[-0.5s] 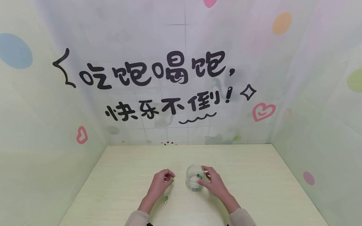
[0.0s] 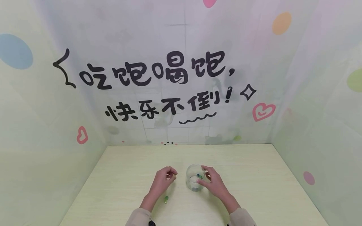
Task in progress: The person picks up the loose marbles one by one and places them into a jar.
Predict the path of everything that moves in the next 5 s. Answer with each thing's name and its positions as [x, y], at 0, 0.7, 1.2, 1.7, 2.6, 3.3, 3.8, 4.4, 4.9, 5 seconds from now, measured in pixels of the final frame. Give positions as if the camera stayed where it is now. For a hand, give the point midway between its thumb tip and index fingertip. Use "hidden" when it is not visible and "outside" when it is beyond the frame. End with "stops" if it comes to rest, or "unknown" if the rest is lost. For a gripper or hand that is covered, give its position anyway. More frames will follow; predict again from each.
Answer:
pale yellow glass marble: [176, 176] [182, 173] [185, 171] [189, 170] [189, 170] [194, 174] stops
left hand: [171, 176] [176, 172] [180, 170] [184, 170] [185, 170] [180, 171] [176, 174] [169, 180] [165, 187] [164, 189]

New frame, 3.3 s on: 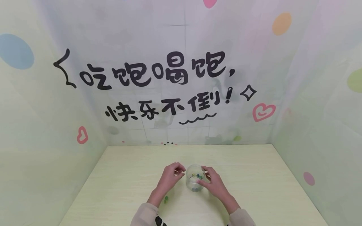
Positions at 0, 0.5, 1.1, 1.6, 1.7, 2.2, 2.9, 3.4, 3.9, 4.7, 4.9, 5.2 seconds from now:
light green glass marble: [166, 202] [166, 202] [166, 202] [166, 202] [166, 202] [166, 202] [165, 202] [163, 200] [162, 198] [162, 191] [163, 189] [166, 186]
left hand: [180, 172] [176, 175] [169, 181] [165, 188] [164, 189] [160, 198] [161, 202] [159, 201] [156, 199] [157, 191] [158, 190] [161, 186]

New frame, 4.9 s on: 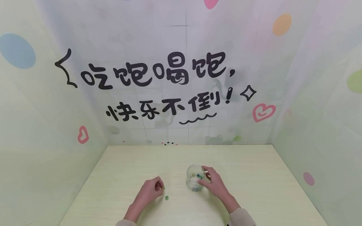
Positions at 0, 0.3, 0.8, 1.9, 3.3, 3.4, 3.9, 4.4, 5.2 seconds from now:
light green glass marble: [163, 188] [166, 185] [174, 180] [189, 174] [191, 177] stops
left hand: [158, 189] [161, 186] [168, 181] [184, 174] [173, 180] [172, 182] [169, 186] [166, 191] [165, 196]

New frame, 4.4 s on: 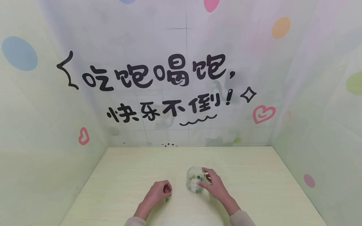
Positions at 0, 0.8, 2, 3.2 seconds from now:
dark green glass marble: [167, 200] [168, 199] [171, 190] [180, 179]
left hand: [166, 193] [165, 198] [167, 191] [176, 179]

